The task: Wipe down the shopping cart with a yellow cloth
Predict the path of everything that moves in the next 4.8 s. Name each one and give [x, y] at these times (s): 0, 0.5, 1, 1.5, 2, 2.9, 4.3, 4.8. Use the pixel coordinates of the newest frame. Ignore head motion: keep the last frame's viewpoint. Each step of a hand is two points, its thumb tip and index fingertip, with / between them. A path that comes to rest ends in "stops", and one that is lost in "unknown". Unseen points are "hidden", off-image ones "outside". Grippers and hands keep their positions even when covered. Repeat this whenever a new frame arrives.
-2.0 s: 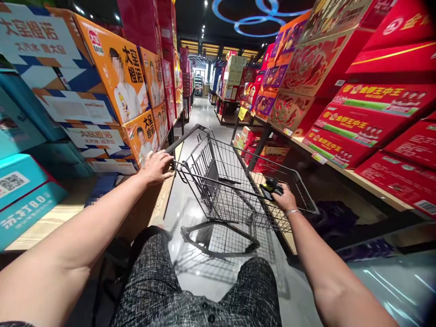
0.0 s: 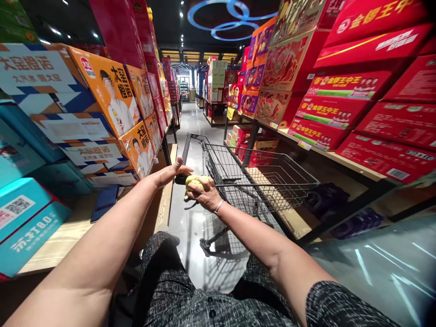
black wire shopping cart: [242, 186] [244, 182] [242, 183] [242, 183] [243, 183] [247, 182] [235, 189] [232, 185]
yellow and black cloth: [196, 184] [209, 180] [241, 184] [209, 184] [225, 208] [221, 183] [248, 197] [223, 215]
left hand: [181, 155]/[195, 172] [209, 166]/[202, 173] [204, 178]/[206, 177] unknown
right hand: [192, 194]/[187, 194] [207, 192]/[202, 188] [243, 189]/[238, 183] [205, 192]/[200, 188] [222, 216]/[218, 213] [223, 190]/[217, 184] [250, 200]/[245, 194] [222, 224]/[216, 223]

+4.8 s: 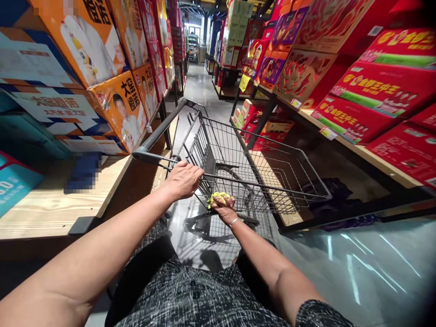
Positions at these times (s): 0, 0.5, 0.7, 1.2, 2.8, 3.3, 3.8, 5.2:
black wire shopping cart: [235, 171] [238, 169] [238, 169] [238, 170] [221, 168] [219, 168] [217, 169] [220, 165]
yellow and black cloth: [219, 198] [222, 206] [224, 181] [232, 214] [242, 187] [221, 194] [225, 213] [278, 199]
left hand: [199, 180]/[201, 176] [200, 182]/[197, 176] [208, 182]/[215, 173] [213, 186]/[218, 176] [195, 180]/[204, 172] [216, 180]/[219, 178] [213, 179]/[214, 180] [224, 191]/[228, 180]
right hand: [216, 207]/[210, 205] [223, 211]/[215, 208] [220, 192]/[212, 188] [231, 217]/[226, 214] [241, 194]/[236, 193] [218, 207]/[212, 205] [218, 215]/[217, 213] [277, 205]/[273, 197]

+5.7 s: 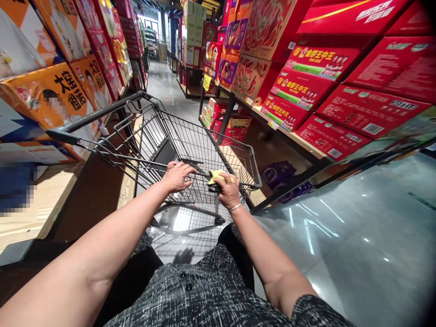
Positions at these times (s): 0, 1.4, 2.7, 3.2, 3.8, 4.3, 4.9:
black wire shopping cart: [185, 159] [191, 159] [185, 154] [186, 151] [190, 147] [185, 150] [173, 149]
yellow and black cloth: [216, 179] [238, 191] [240, 179] [217, 181] [211, 197] [206, 198] [182, 183]
left hand: [191, 181]/[195, 172] [201, 185]/[209, 176] [196, 175]/[200, 171] [195, 181]/[205, 167] [196, 173]/[199, 165] [189, 167]/[186, 165] [180, 178]/[184, 177]
right hand: [222, 188]/[215, 181] [240, 199]/[233, 194] [246, 185]/[242, 180] [225, 187]/[220, 178] [208, 207]/[206, 208] [203, 208]/[200, 208] [191, 189]/[181, 179]

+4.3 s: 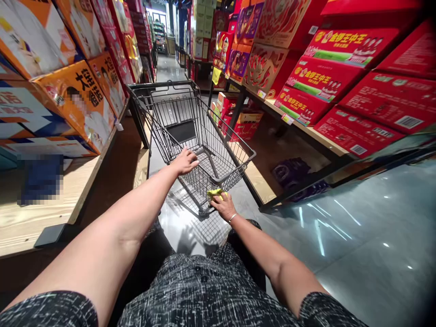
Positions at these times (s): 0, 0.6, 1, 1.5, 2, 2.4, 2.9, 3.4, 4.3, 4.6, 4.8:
black wire shopping cart: [196, 145] [184, 144] [183, 146] [185, 144] [188, 141] [186, 142] [185, 144] [183, 150] [183, 153] [180, 152] [178, 152]
yellow and black cloth: [215, 193] [193, 178] [221, 170] [209, 180] [208, 197] [212, 177] [210, 181] [199, 185] [191, 216] [192, 197] [192, 183]
left hand: [199, 163]/[197, 161] [191, 174]/[194, 172] [195, 173]/[193, 174] [201, 175]/[200, 181] [210, 177]/[204, 181] [208, 183]/[202, 185] [205, 190]/[197, 192] [181, 198]/[170, 194] [174, 191]/[176, 192] [166, 184]/[163, 193] [167, 176]/[170, 184]
right hand: [213, 203]/[209, 203] [202, 184]/[192, 174] [227, 172]/[219, 168] [208, 187]/[205, 183] [211, 200]/[209, 195] [218, 178]/[211, 171] [217, 184]/[214, 181] [205, 184]/[203, 184] [187, 223]/[183, 225] [189, 205]/[182, 205] [191, 196]/[181, 194]

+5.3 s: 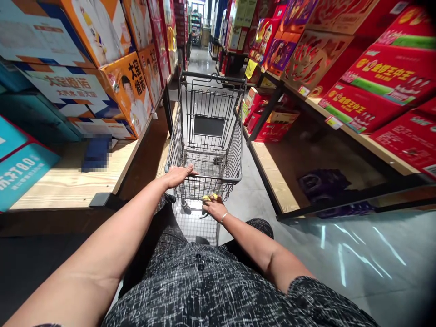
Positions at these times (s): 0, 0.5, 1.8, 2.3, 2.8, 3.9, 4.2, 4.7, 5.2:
black wire shopping cart: [206, 144] [207, 146] [203, 143] [199, 142] [199, 141] [225, 145] stops
yellow and black cloth: [214, 184] [212, 191] hidden [206, 178] [225, 145] [221, 184] [211, 200] [221, 168] [239, 145]
left hand: [193, 165]/[199, 175] [204, 170]/[206, 171] [199, 163]/[203, 174] [200, 162]/[206, 173] [206, 170]/[209, 176] [213, 168]/[206, 171] [211, 169]/[204, 170] [209, 166]/[204, 174] [206, 170]/[201, 178]

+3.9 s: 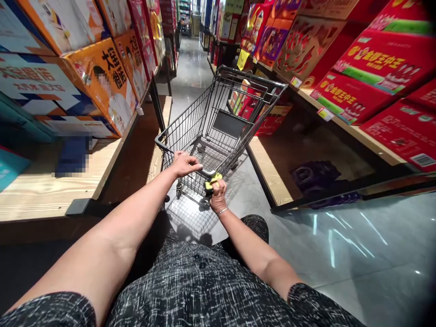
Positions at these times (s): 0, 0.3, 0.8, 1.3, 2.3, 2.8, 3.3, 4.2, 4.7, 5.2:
black wire shopping cart: [215, 141] [216, 141] [215, 139] [213, 140] [216, 144] [217, 143] [216, 145] [223, 146] [233, 151] [234, 154]
yellow and black cloth: [213, 182] [204, 198] [211, 165] [230, 140] [191, 192] [199, 179] [191, 168] [220, 148] [200, 173] [200, 174]
left hand: [203, 166]/[196, 169] [201, 167]/[194, 169] [198, 164]/[193, 173] [195, 169]/[191, 177] [185, 168]/[180, 175] [183, 162]/[185, 173] [185, 167]/[184, 175] [185, 168]/[186, 173] [181, 160]/[183, 172] [180, 159]/[183, 171]
right hand: [211, 193]/[208, 184] [209, 206]/[202, 201] [217, 170]/[210, 162] [235, 144]/[231, 142] [195, 195]/[190, 194] [204, 186]/[197, 181] [203, 171]/[192, 165] [225, 155]/[223, 151] [199, 181]/[193, 177] unknown

